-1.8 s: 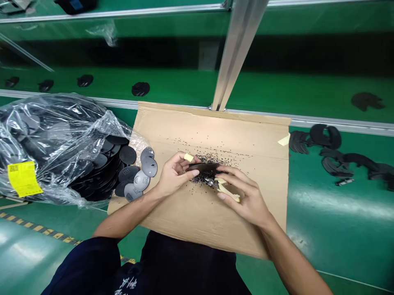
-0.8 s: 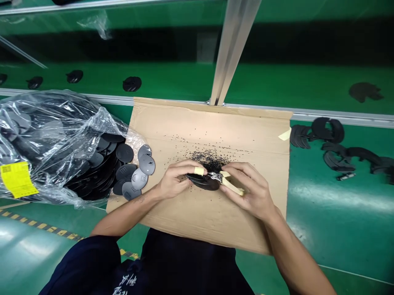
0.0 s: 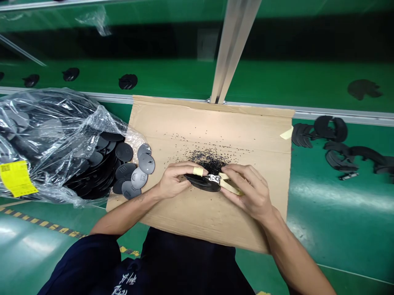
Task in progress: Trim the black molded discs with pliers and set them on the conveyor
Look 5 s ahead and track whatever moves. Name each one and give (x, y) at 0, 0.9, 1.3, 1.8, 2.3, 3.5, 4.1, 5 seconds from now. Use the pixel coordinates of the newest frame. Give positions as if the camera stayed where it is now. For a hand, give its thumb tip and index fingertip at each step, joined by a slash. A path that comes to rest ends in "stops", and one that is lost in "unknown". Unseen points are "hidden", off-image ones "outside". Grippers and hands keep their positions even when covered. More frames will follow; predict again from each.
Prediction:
yellow-handled cutting pliers: (224, 182) (224, 177) (237, 167) (245, 187) (253, 181) stops
black molded disc assembly: (203, 182) (203, 179) (203, 184) (189, 79) (151, 83) stops
black crescent-shaped molded part: hidden hidden hidden hidden hidden (309, 162) (211, 185) (213, 187)
small black round disc: (146, 164) (146, 164) (146, 164) (146, 164) (146, 164) (150, 163) (198, 169) (206, 180)
left hand: (202, 177)/(208, 174) (202, 183)/(210, 172) (196, 172)/(206, 167) (187, 80)/(189, 82) (167, 92)/(172, 92) (148, 163)/(151, 162) (186, 171)/(196, 174) (200, 176)/(206, 179)
right hand: (221, 183)/(220, 167) (222, 179)/(222, 164) (238, 175)/(237, 162) (244, 201)/(251, 184) (324, 222)/(309, 203) (322, 147)/(320, 160) (207, 180)/(206, 171) (210, 179)/(211, 182)

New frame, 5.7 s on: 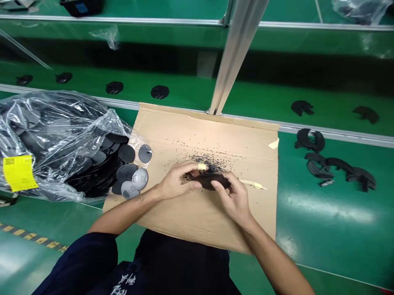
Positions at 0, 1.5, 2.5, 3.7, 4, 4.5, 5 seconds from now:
yellow-handled cutting pliers: (248, 184) (248, 184) (248, 184) (248, 184) (248, 184) (244, 180) (217, 182)
black crescent-shaped molded part: (212, 181) (202, 191) (203, 193) (204, 192) (200, 183) (196, 176) (198, 174)
small black round disc: (202, 179) (196, 189) (196, 194) (194, 182) (194, 179) (191, 173) hidden
left hand: (201, 183)/(207, 167) (200, 191)/(206, 181) (195, 189)/(208, 186) (198, 195)/(208, 188) (201, 182)/(203, 173) (199, 178)/(200, 170) (200, 180)/(202, 171)
right hand: (213, 179)/(212, 179) (206, 190)/(201, 189) (205, 192)/(203, 190) (207, 193)/(205, 189) (219, 195)/(227, 168) (239, 183)/(236, 167) (214, 184)/(213, 169)

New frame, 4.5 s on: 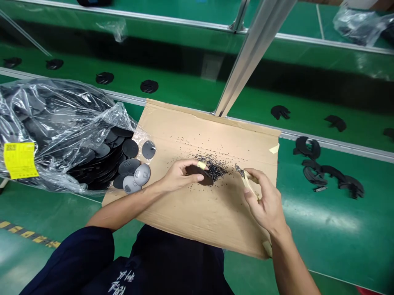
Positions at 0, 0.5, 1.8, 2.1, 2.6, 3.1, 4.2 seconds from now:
yellow-handled cutting pliers: (246, 182) (222, 180) (221, 188) (234, 184) (222, 184) (222, 184) (227, 178)
black crescent-shaped molded part: (201, 175) (204, 172) (208, 171) (204, 172) (209, 179) (210, 180) (210, 182)
small black round disc: (196, 172) hidden (201, 170) (201, 173) (202, 179) stops
left hand: (205, 177)/(205, 169) (205, 179)/(207, 171) (204, 173)/(203, 165) (204, 176)/(205, 171) (204, 180)/(208, 175) (204, 180)/(209, 175) (207, 179)/(214, 173)
right hand: (243, 184)/(240, 168) (217, 184)/(218, 169) (216, 192)/(215, 177) (227, 186)/(227, 172) (219, 185)/(221, 169) (220, 186)/(222, 169) (226, 181)/(227, 169)

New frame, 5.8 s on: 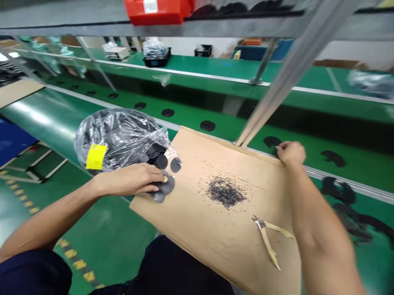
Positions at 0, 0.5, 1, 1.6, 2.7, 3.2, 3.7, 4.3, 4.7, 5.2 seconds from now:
black crescent-shaped molded part: (272, 142) (270, 158) (267, 193) (246, 200) (241, 194) (238, 195) (237, 197) (235, 200) (233, 207) (228, 192)
small black round disc: (167, 184) (169, 183) (196, 175) (224, 195) (222, 197) (223, 200) (224, 203) (218, 210) (213, 211) (215, 191)
left hand: (160, 188)/(168, 185) (167, 190)/(174, 178) (196, 175)/(196, 162) (230, 196)/(234, 188) (234, 202)/(234, 190) (231, 208)/(238, 196) (230, 209)/(235, 201) (231, 206)/(232, 206) (231, 211)/(229, 211) (227, 193)/(223, 188)

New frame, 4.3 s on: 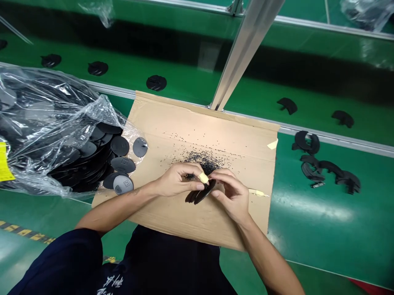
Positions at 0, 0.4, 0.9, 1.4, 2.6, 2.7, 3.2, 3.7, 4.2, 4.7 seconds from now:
yellow-handled cutting pliers: (255, 193) (255, 193) (255, 193) (245, 177) (217, 182) (218, 182) (217, 177) (218, 174) (214, 188) (222, 181)
black crescent-shaped molded part: (203, 191) (202, 196) (195, 170) (192, 169) (194, 178) (194, 179) (198, 175) (198, 171) (198, 171) (199, 180)
small black round disc: (192, 193) (187, 194) (189, 169) (186, 168) (190, 174) (190, 174) (192, 173) (193, 171) (194, 170) (196, 177)
left hand: (206, 187)/(208, 184) (206, 191)/(205, 190) (202, 171)/(199, 164) (198, 175)/(197, 166) (200, 181)/(203, 173) (200, 181)/(203, 174) (200, 177)/(206, 167) (201, 173)/(206, 164) (200, 173)/(198, 162) (198, 178)/(203, 173)
right hand: (211, 188)/(208, 177) (209, 189)/(207, 188) (225, 198)/(233, 176) (249, 180)/(237, 167) (213, 185)/(214, 170) (213, 185)/(214, 171) (214, 178)/(215, 166) (217, 174)/(219, 163) (209, 191)/(209, 177) (219, 183)/(220, 168)

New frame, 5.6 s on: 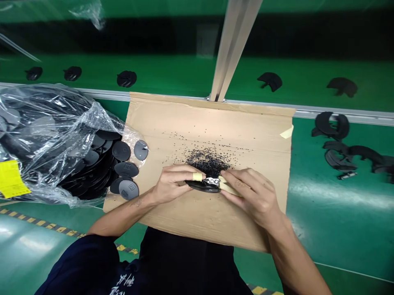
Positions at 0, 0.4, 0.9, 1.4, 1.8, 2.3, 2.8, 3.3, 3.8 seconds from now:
yellow-handled cutting pliers: (222, 184) (227, 180) (238, 181) (255, 190) (262, 187) stops
black crescent-shaped molded part: (204, 186) (204, 185) (196, 181) (183, 74) (160, 78) stops
small black round disc: (198, 184) (198, 183) (190, 180) hidden hidden hidden hidden hidden hidden
black crescent-shaped molded part: (270, 80) (270, 80) (270, 80) (270, 80) (270, 80) (265, 77) (347, 91) (206, 192) (224, 192)
small black round disc: (129, 189) (129, 189) (129, 189) (129, 189) (129, 189) (129, 189) (131, 164) (184, 150) (208, 176)
left hand: (200, 183)/(206, 178) (202, 186)/(207, 176) (193, 167)/(203, 172) (186, 73)/(190, 71) (166, 100)/(168, 93) (127, 200)/(136, 187) (136, 166)/(143, 161) (177, 150)/(183, 146) (195, 176)/(210, 179)
right hand: (221, 185)/(219, 172) (225, 183)/(224, 168) (237, 184)/(237, 170) (248, 195)/(256, 177) (282, 164)/(271, 152) (260, 63)/(261, 64) (385, 57)/(334, 98) (212, 175)/(215, 162) (215, 181)/(214, 181)

